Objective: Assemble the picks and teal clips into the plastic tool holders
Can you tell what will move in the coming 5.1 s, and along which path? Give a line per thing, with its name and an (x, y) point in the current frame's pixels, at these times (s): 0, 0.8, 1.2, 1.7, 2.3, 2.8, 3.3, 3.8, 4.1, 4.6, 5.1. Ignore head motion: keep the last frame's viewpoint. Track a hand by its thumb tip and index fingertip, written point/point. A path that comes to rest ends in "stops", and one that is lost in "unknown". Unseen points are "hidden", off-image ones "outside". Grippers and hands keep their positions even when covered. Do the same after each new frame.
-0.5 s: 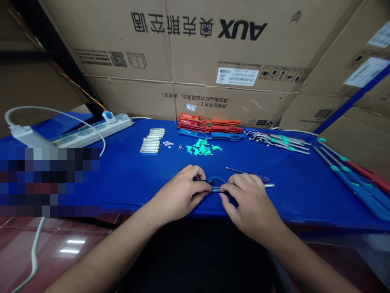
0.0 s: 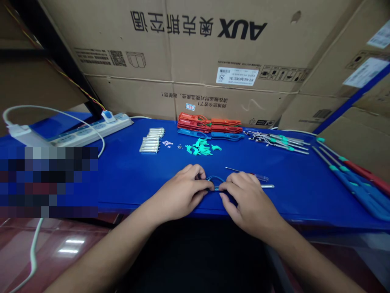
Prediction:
left hand: (207, 192)/(215, 192) (205, 192)/(210, 190) (206, 192)/(211, 189) (206, 192)/(220, 186) (206, 193)/(220, 190) (206, 191)/(218, 190) (206, 193)/(212, 192) (206, 193)/(208, 187) (206, 193)/(211, 187) (206, 193)/(216, 193) (204, 193)/(217, 197)
right hand: (224, 192)/(220, 192) (217, 190)/(216, 192) (239, 191)/(232, 184) (236, 185)/(226, 186) (233, 187)/(230, 188) (233, 189)/(227, 188) (228, 191)/(227, 194) (226, 193)/(224, 189) (227, 191)/(225, 191) (235, 193)/(230, 191) (230, 194)/(227, 194)

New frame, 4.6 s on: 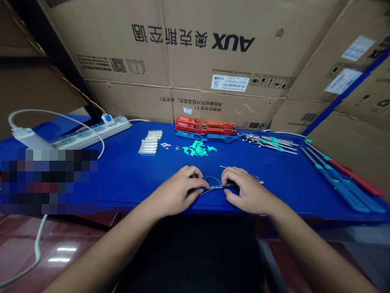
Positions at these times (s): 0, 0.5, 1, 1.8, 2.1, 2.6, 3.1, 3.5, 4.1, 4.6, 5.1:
teal plastic clip: hidden hidden hidden (204, 174) (203, 172) (209, 181) stops
left hand: (202, 190)/(211, 190) (200, 190)/(212, 195) (199, 189)/(210, 194) (204, 177)/(207, 169) (203, 167)/(202, 172) (205, 190)/(203, 186) (205, 191)/(206, 177) (205, 192)/(209, 181) (205, 195)/(208, 190) (208, 201)/(211, 201) (208, 196)/(211, 176)
right hand: (229, 191)/(224, 188) (224, 191)/(222, 191) (219, 172)/(217, 170) (208, 170)/(204, 169) (211, 176)/(207, 175) (219, 184)/(217, 187) (220, 184)/(218, 187) (218, 183)/(217, 186) (219, 186)/(220, 189) (219, 187)/(221, 191) (217, 185)/(216, 191)

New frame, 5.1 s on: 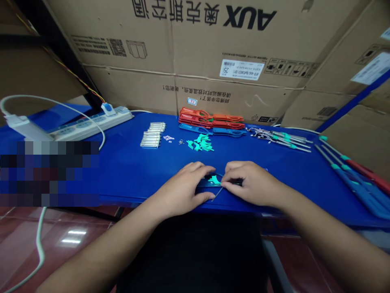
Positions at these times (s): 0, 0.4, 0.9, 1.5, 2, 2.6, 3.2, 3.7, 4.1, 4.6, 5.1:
blue plastic holder half with metal rod and wires: (212, 183) (212, 184) (207, 182) (207, 183) (203, 183) stops
clear tube with white cap: (149, 146) (149, 146) (149, 146) (149, 146) (149, 145) (147, 150) (159, 143) (170, 156) (170, 157) (173, 160) (174, 162)
small white plastic lever: hidden hidden hidden hidden hidden (168, 140) hidden hidden hidden (184, 151) (183, 158)
left hand: (213, 195)/(217, 173) (210, 187)/(217, 172) (211, 186)/(213, 171) (211, 187)/(213, 174) (148, 149)/(151, 144) (151, 153)/(152, 148) (173, 143)/(167, 138) (181, 161)/(177, 155) (183, 162)/(175, 155) (182, 162)/(178, 157) (183, 165)/(179, 160)
right hand: (223, 183)/(222, 188) (218, 182)/(217, 186) (214, 182)/(218, 183) (212, 181)/(216, 184) (210, 157)/(207, 156) (173, 148)/(173, 150) (182, 153)/(180, 152) (188, 147)/(188, 148) (189, 149)/(187, 150) (187, 149)/(188, 153) (187, 155)/(185, 158)

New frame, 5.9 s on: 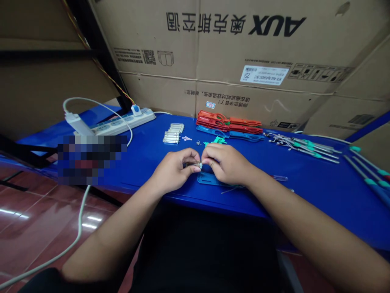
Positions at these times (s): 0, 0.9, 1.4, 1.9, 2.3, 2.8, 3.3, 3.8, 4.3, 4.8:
clear tube with white cap: (194, 165) (195, 166) (204, 171) (209, 184) (210, 185) stops
small white plastic lever: (201, 164) (204, 164) (216, 173) (216, 185) (219, 185) stops
left hand: (201, 169)/(199, 164) (202, 169)/(202, 164) (210, 178)/(214, 171) (213, 186)/(215, 180) (215, 189)/(216, 182) stops
right hand: (205, 161)/(206, 165) (212, 163)/(207, 165) (223, 174)/(218, 176) (231, 192)/(226, 193) (231, 187)/(230, 188) (231, 188)/(229, 189) (230, 187)/(228, 189) (227, 188)/(226, 189) (227, 188)/(226, 191) (227, 188)/(226, 192)

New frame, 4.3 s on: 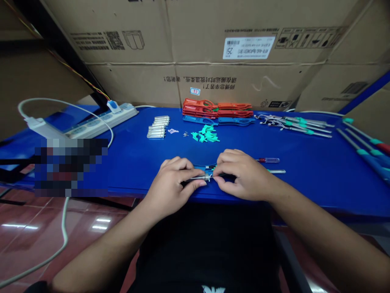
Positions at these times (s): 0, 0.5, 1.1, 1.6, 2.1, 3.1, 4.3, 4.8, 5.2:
blue plastic holder half with metal rod and wires: (210, 169) (210, 169) (210, 169) (207, 173) (205, 173) (211, 172) (221, 170) stops
clear tube with white cap: (200, 178) (200, 178) (199, 179) (197, 167) (198, 171) (200, 169) hidden hidden hidden
small white plastic lever: (210, 177) (210, 178) (210, 178) hidden hidden (205, 168) hidden hidden hidden
left hand: (205, 182)/(207, 175) (206, 182)/(207, 175) (205, 182)/(207, 175) (177, 153)/(184, 150) (196, 160)/(201, 161) (201, 165)/(203, 167) (212, 174)/(218, 173) stops
right hand: (217, 178)/(216, 181) (216, 178)/(216, 182) (217, 176)/(212, 176) (215, 166)/(213, 169) (213, 170)/(212, 172) (225, 178)/(213, 164) (234, 182)/(226, 178) (231, 181)/(224, 175) (245, 169)/(237, 166)

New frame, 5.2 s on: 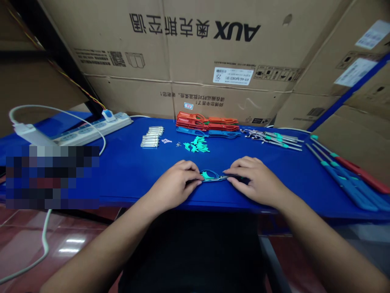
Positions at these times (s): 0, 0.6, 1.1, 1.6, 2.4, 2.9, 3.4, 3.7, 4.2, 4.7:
blue plastic holder half with metal rod and wires: (211, 177) (213, 178) (198, 179) stops
blue plastic holder cover: (196, 132) (196, 132) (196, 132) (212, 134) (209, 141) (199, 172) (198, 174) stops
left hand: (201, 181)/(206, 182) (201, 180)/(206, 181) (199, 134)/(195, 139) (195, 130)/(194, 134) (207, 141)/(205, 145) (198, 140)/(194, 148) (195, 172)/(194, 171) (195, 176)/(195, 174) (196, 173)/(194, 173) (196, 172)/(192, 173)
right hand: (231, 178)/(224, 175) (226, 178)/(222, 181) (231, 153)/(229, 154) (231, 131)/(230, 134) (213, 145)/(210, 136) (204, 179)/(199, 171) (205, 181)/(198, 173) (204, 182)/(198, 173) stops

